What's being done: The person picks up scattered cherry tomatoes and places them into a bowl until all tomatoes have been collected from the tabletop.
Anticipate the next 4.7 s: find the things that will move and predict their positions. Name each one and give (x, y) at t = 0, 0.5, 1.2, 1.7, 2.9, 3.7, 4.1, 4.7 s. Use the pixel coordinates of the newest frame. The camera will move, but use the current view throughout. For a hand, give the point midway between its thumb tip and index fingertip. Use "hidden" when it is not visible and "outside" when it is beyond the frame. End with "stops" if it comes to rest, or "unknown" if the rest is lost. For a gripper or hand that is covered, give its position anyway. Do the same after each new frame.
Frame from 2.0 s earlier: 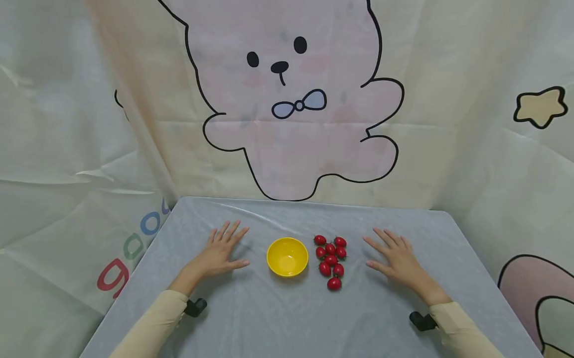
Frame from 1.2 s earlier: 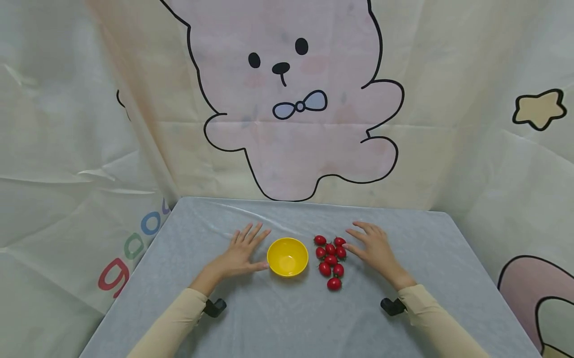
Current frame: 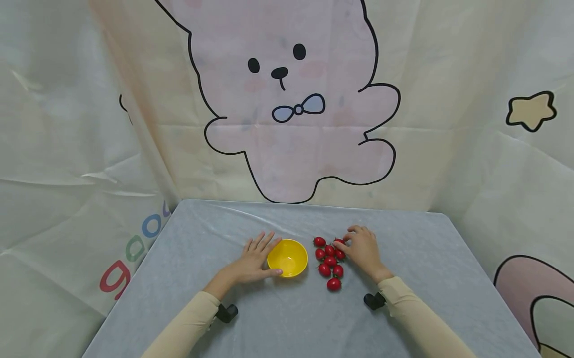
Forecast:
red cherry tomato: (339, 242) (339, 241) (338, 236) (329, 233) (302, 239) (290, 250) (289, 253) (286, 255)
right hand: (344, 246) (343, 248) (341, 241) (333, 237) (304, 243) (292, 253) (290, 256) (288, 258)

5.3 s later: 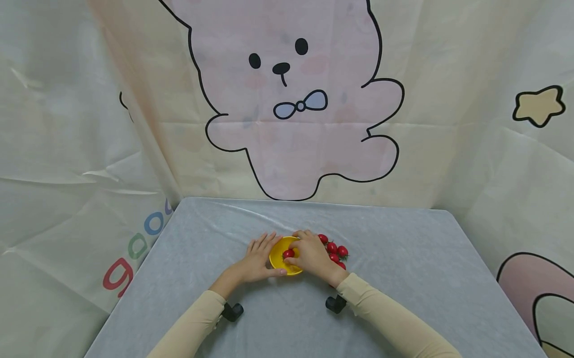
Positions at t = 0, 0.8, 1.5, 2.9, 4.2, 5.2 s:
right hand: (290, 257) (290, 258) (294, 251) (340, 259) (340, 286) (338, 285)

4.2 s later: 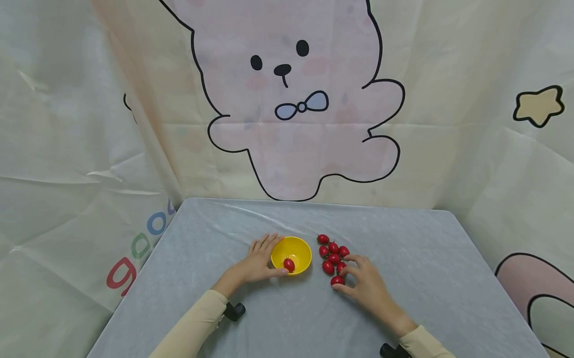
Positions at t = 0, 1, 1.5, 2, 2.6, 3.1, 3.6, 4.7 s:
red cherry tomato: (338, 281) (338, 281) (341, 270) (337, 262) (323, 254) (310, 252) (302, 254) (299, 257)
right hand: (341, 286) (339, 285) (343, 274) (340, 265) (326, 258) (312, 256) (305, 258) (300, 260)

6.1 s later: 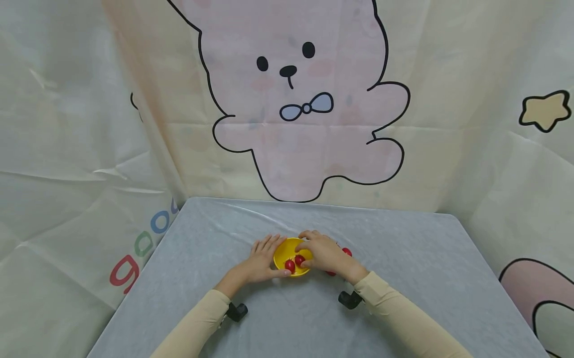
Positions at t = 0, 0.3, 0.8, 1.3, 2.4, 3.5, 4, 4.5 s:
right hand: (302, 260) (303, 254) (316, 253) (334, 259) (350, 273) (353, 279) (351, 278) (352, 273)

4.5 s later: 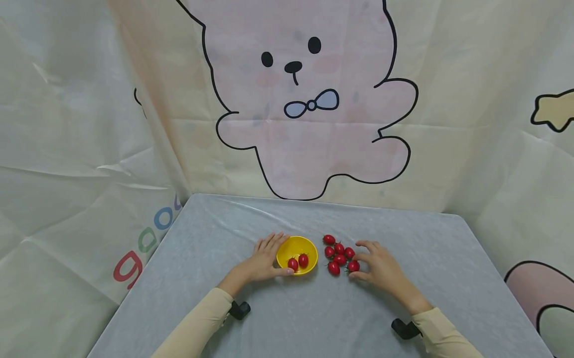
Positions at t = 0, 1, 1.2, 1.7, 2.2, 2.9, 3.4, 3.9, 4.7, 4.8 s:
red cherry tomato: (353, 266) (340, 251) (336, 249) (317, 248) (305, 247) (296, 247) (296, 249) (296, 252) stops
right hand: (356, 273) (342, 257) (335, 255) (320, 253) (308, 252) (298, 251) (298, 252) (298, 252) (316, 252) (322, 252)

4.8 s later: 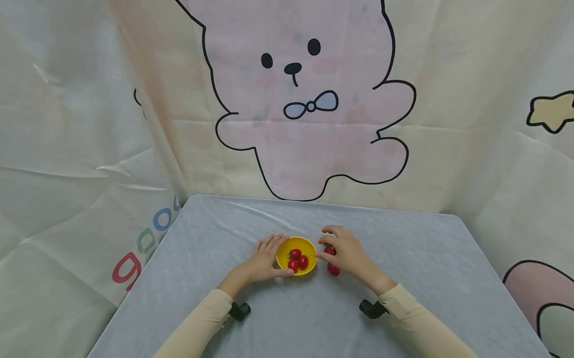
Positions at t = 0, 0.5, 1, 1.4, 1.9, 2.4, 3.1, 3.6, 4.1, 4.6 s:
red cherry tomato: hidden hidden (338, 260) (338, 260) (338, 260) (339, 258) (340, 259) (341, 258) (341, 253) (339, 247)
right hand: (321, 252) (337, 254) (348, 257) (348, 259) (344, 261) (341, 263) (343, 263) (342, 262) (344, 256) (341, 251)

